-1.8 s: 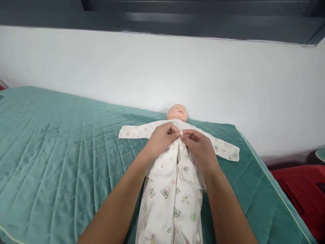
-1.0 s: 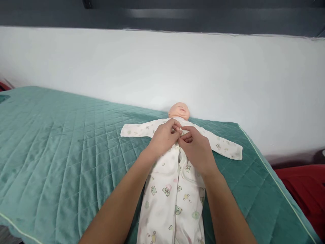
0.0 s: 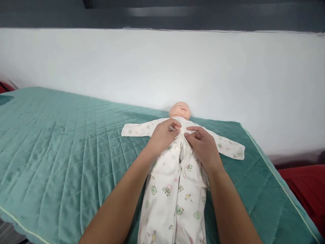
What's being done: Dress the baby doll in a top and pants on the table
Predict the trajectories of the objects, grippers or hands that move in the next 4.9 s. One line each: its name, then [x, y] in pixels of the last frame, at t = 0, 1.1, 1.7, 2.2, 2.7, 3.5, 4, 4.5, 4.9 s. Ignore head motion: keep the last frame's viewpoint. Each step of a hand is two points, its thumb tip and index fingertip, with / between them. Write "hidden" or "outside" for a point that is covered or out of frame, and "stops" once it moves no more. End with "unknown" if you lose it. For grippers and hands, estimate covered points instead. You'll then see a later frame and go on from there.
left hand: [178, 131]/[180, 128] [180, 150]/[180, 153] [183, 147]/[181, 148] [183, 146]/[183, 148] [185, 147]/[179, 151] [177, 148]/[177, 142] [177, 147]/[179, 148] [167, 137]/[173, 135] [156, 127]/[157, 121]
right hand: [185, 132]/[186, 130] [187, 151]/[194, 157] [185, 143]/[192, 153] [185, 140]/[185, 154] [186, 137]/[186, 148] [187, 134]/[188, 139] [182, 139]/[182, 140] [187, 137]/[185, 135] [199, 132]/[199, 126]

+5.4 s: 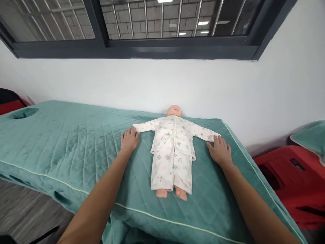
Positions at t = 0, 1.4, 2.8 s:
left hand: [139, 132]/[134, 127] [174, 190]/[179, 189] [148, 195]/[150, 198]
right hand: [208, 141]/[213, 136] [194, 201]/[193, 185] [174, 195]/[170, 198]

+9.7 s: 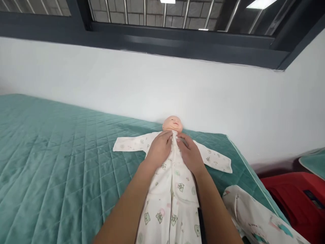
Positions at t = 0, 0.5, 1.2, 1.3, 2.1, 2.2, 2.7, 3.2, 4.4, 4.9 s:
white patterned baby top: [173, 161] [173, 162] [172, 163] [172, 163] [173, 167] [173, 167] [173, 165] [191, 166] [145, 160] [144, 156]
left hand: [172, 136]/[179, 137] [171, 138]/[178, 135] [174, 140]/[178, 145] [175, 141]/[178, 147] [176, 164]/[176, 162] [176, 167]/[174, 164] [178, 160]/[170, 163] [152, 132]/[148, 138] [143, 137]/[146, 132] [138, 136]/[136, 135]
right hand: [179, 138]/[177, 135] [178, 139]/[173, 139] [180, 140]/[177, 135] [180, 140]/[178, 135] [186, 137]/[184, 134] [186, 137]/[184, 133] [185, 137]/[185, 133] [203, 140]/[204, 138] [200, 146]/[193, 141] [156, 143]/[154, 136]

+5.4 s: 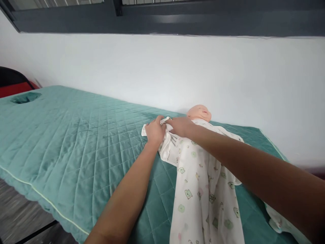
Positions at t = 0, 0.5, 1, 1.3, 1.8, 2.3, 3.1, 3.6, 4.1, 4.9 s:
baby doll: [203, 165] [213, 167] [208, 165] [207, 165] [199, 162] [195, 162] [189, 160] [187, 159] [184, 155] [196, 152]
white patterned baby top: [170, 146] [174, 146] [171, 146] [172, 147] [175, 146] [234, 167] [232, 162] [233, 162] [226, 158] [242, 154]
left hand: [162, 123]/[163, 118] [157, 127]/[162, 123] [158, 126]/[160, 121] [161, 128]/[164, 122] [168, 133]/[171, 123] [231, 147]/[228, 143] [226, 143]/[225, 140] [223, 142]/[226, 138] [215, 132]/[218, 131] [194, 137]/[192, 129]
right hand: [171, 130]/[168, 124] [182, 125]/[180, 122] [172, 128]/[171, 124] [182, 122]/[180, 117] [228, 144]/[225, 134] [236, 143]/[236, 134] [242, 143]/[243, 135] [245, 146]/[249, 134] [247, 147]/[250, 138] [236, 136]/[230, 136]

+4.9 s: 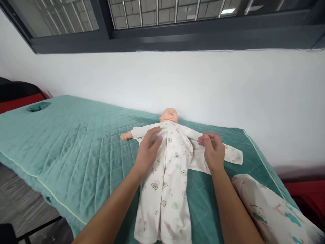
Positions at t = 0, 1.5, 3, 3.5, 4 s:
white patterned baby pants: [166, 180] [173, 170] [172, 182] [171, 182] [168, 182]
left hand: [163, 136]/[164, 129] [176, 127]/[177, 126] [153, 156]/[159, 149] [155, 153]/[159, 148] [152, 157]/[155, 153]
right hand: [205, 135]/[202, 136] [183, 141]/[192, 128] [193, 158]/[197, 157] [187, 163]/[188, 163] [181, 172]/[182, 164]

